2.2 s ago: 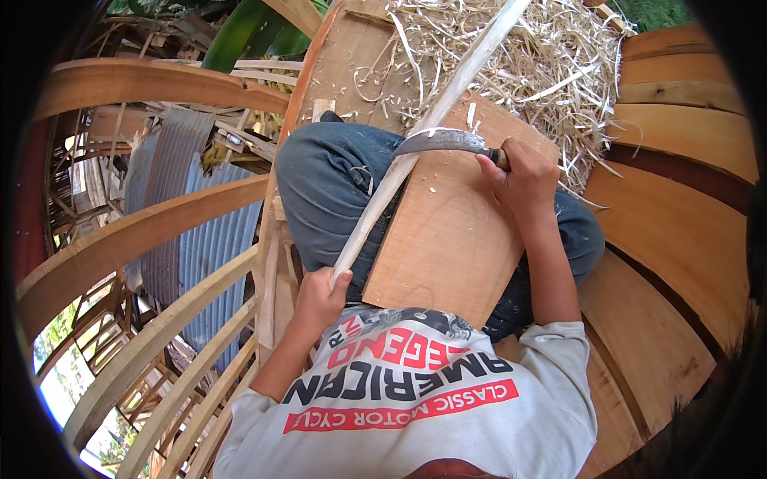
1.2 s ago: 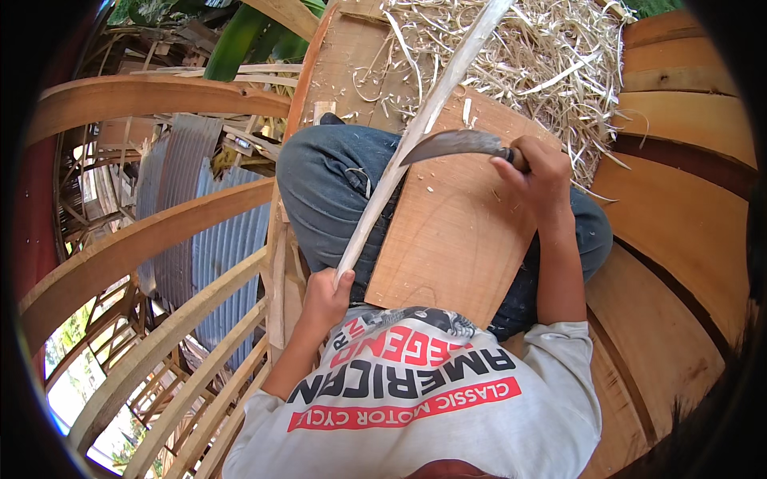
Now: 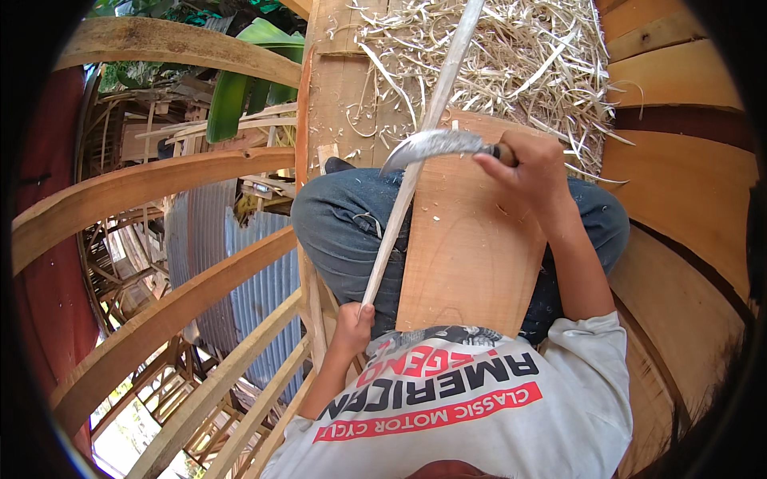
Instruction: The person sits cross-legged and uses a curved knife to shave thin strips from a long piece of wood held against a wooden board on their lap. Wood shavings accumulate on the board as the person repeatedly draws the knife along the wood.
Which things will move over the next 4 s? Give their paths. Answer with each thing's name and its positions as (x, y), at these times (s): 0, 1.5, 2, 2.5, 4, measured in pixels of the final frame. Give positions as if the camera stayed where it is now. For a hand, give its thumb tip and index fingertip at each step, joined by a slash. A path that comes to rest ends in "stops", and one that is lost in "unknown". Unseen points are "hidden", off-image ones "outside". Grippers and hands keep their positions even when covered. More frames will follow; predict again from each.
curved knife with wooden handle: (458, 143) (449, 63) (540, 76) (455, 152) (473, 81)
long pale wooden stick: (419, 156) (407, 159) (432, 155) (426, 174) (430, 147)
left hand: (368, 303)/(367, 325) (367, 296)/(377, 325) (383, 304)/(378, 325) (399, 306)/(382, 319) (396, 300)/(383, 316)
right hand: (475, 152)/(513, 162) (462, 79)/(508, 92) (543, 102)/(569, 136) (470, 164)/(523, 164) (514, 125)/(511, 143)

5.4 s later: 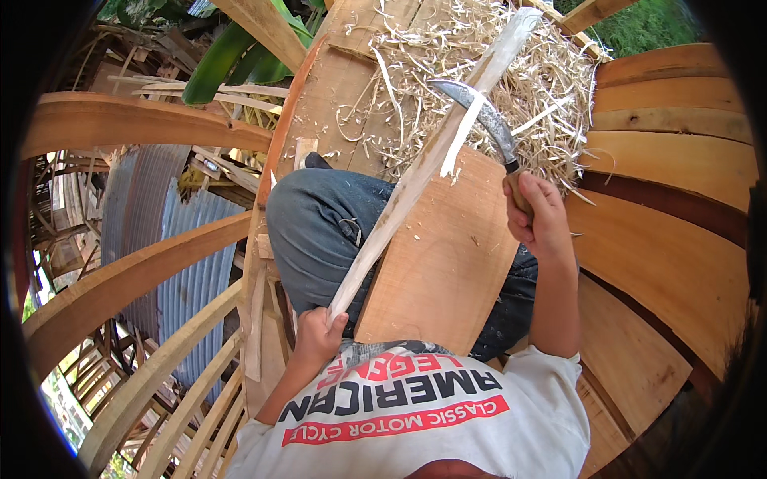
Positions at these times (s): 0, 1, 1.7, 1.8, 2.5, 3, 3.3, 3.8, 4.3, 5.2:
curved knife with wooden handle: (494, 123) (497, 126) (433, 171) (451, 156) (499, 127) (502, 127) (441, 179) (500, 130) (512, 125) (521, 112)
right hand: (522, 172)/(508, 196) (510, 183)/(496, 199) (491, 201)/(483, 225) (504, 192)/(493, 215) (520, 176)/(502, 196) (513, 179)/(502, 195) (501, 196)/(488, 218) (523, 185)/(505, 207) (521, 178)/(507, 190) (533, 165)/(517, 188)

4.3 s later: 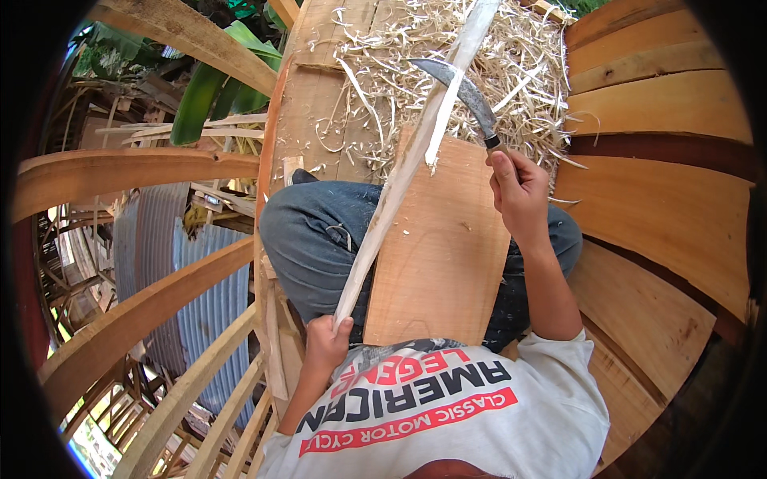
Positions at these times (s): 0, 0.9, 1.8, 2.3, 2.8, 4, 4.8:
curved knife with wooden handle: (475, 102) (479, 86) (486, 80) (490, 108) (450, 131) (444, 167) (470, 100)
long pale wooden stick: (405, 168) (401, 165) (403, 156) (395, 154) (394, 156) (412, 176) (412, 179)
left hand: (350, 318)/(338, 336) (349, 318)/(339, 335) (347, 315)/(338, 333) (340, 313)/(336, 332) (345, 313)/(341, 332) (363, 323)/(343, 336) (371, 318)/(350, 334)
right hand: (494, 152)/(485, 167) (502, 136)/(492, 163) (523, 125)/(511, 147) (497, 159)/(494, 155) (470, 150)/(503, 160) (464, 188)/(503, 197) (485, 117)/(525, 133)

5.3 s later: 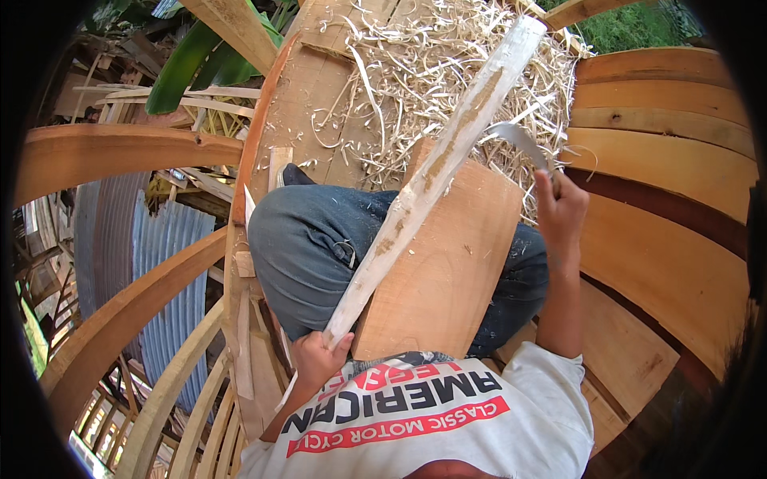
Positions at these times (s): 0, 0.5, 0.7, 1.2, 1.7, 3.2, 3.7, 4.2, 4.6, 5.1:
curved knife with wooden handle: (529, 146) (448, 177) (454, 162) (483, 98) (580, 96) (522, 132) (456, 160) (477, 117) (559, 91) (459, 154)
long pale wooden stick: (422, 192) (400, 193) (400, 193) (403, 185) (420, 182) (390, 187) (389, 186) (391, 186) (412, 189) (385, 196)
left hand: (352, 335)/(326, 348) (352, 330)/(328, 344) (353, 329)/(329, 344) (356, 326)/(331, 345) (351, 330)/(328, 343) (310, 313)/(301, 341) (314, 314)/(304, 344) (318, 315)/(309, 346) (314, 318)/(305, 347) (298, 312)/(292, 347)
right hand: (534, 173)/(553, 199) (465, 191)/(500, 201) (468, 175)/(507, 186) (489, 119)/(523, 138) (576, 114)/(578, 149) (526, 159)/(526, 179) (470, 182)/(493, 194) (483, 140)/(506, 161) (556, 112)/(544, 145) (471, 174)/(495, 188)

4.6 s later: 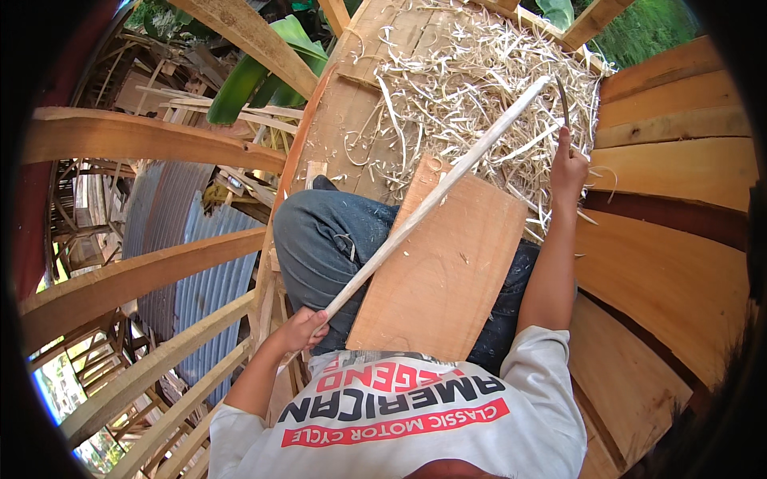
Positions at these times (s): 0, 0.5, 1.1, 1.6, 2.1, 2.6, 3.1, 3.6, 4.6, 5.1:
curved knife with wooden handle: (564, 108) (460, 171) (459, 138) (566, 109) (549, 114) (551, 122) (548, 112) (502, 139) (550, 135) (577, 133)
long pale wooden stick: (425, 206) (402, 211) (389, 205) (406, 210) (401, 202) (398, 215) (392, 219) (391, 214) (430, 238) (405, 161)
left hand: (323, 309)/(313, 336) (310, 301)/(301, 334) (312, 299)/(305, 334) (312, 305)/(306, 335) (305, 301)/(301, 327) (309, 298)/(300, 322) (315, 310)/(308, 330) (339, 323)/(333, 333) (357, 327)/(335, 317) (395, 278)/(374, 260)
right hand: (561, 128)/(556, 164) (469, 188)/(498, 205) (470, 151)/(501, 173) (554, 126)/(546, 160) (532, 136)/(535, 165) (533, 136)/(534, 161) (529, 133)/(528, 156) (496, 168)/(507, 177) (552, 150)/(550, 168) (536, 148)/(538, 159)

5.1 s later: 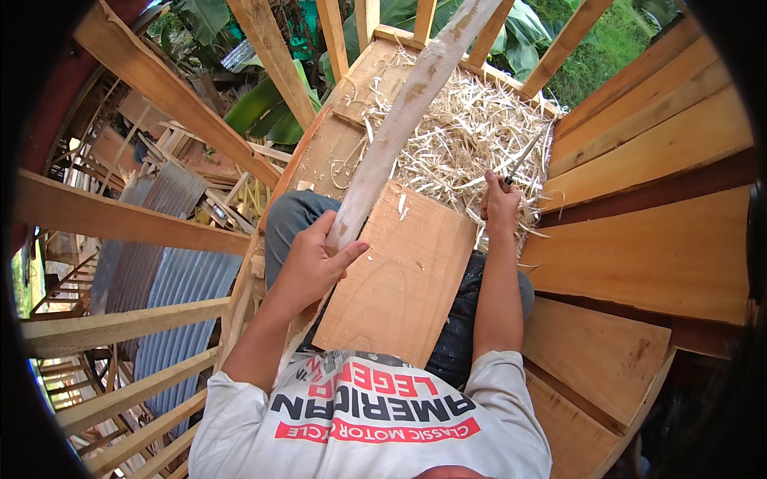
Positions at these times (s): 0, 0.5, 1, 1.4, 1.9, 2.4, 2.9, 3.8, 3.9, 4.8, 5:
curved knife with wooden handle: (523, 156) (502, 171) (504, 173) (507, 173) (520, 177) (515, 167) (451, 188) (396, 275) (400, 271) (414, 264) (400, 274)
long pale wooden stick: (381, 156) (437, 166) (444, 202) (422, 222) (412, 232) (407, 232) (413, 199) (418, 221) (417, 222) (416, 226) (411, 228)
left hand: (366, 246)/(350, 237) (400, 237)/(391, 221) (409, 263)/(408, 228) (344, 278)/(355, 222) (301, 334)/(296, 304) (298, 349)/(287, 354) (323, 315)/(316, 313) (333, 327)/(324, 325) (333, 327)/(324, 325) (336, 329)/(328, 327) (328, 331)/(321, 334)
right hand: (488, 170)/(490, 180) (469, 183)/(470, 203) (451, 194)/(452, 199) (459, 188)/(461, 193) (486, 175)/(486, 187) (475, 174)/(478, 187) (442, 204)/(453, 226) (401, 285)/(437, 291) (402, 284)/(438, 290) (426, 294)/(442, 296) (419, 310)/(413, 313)

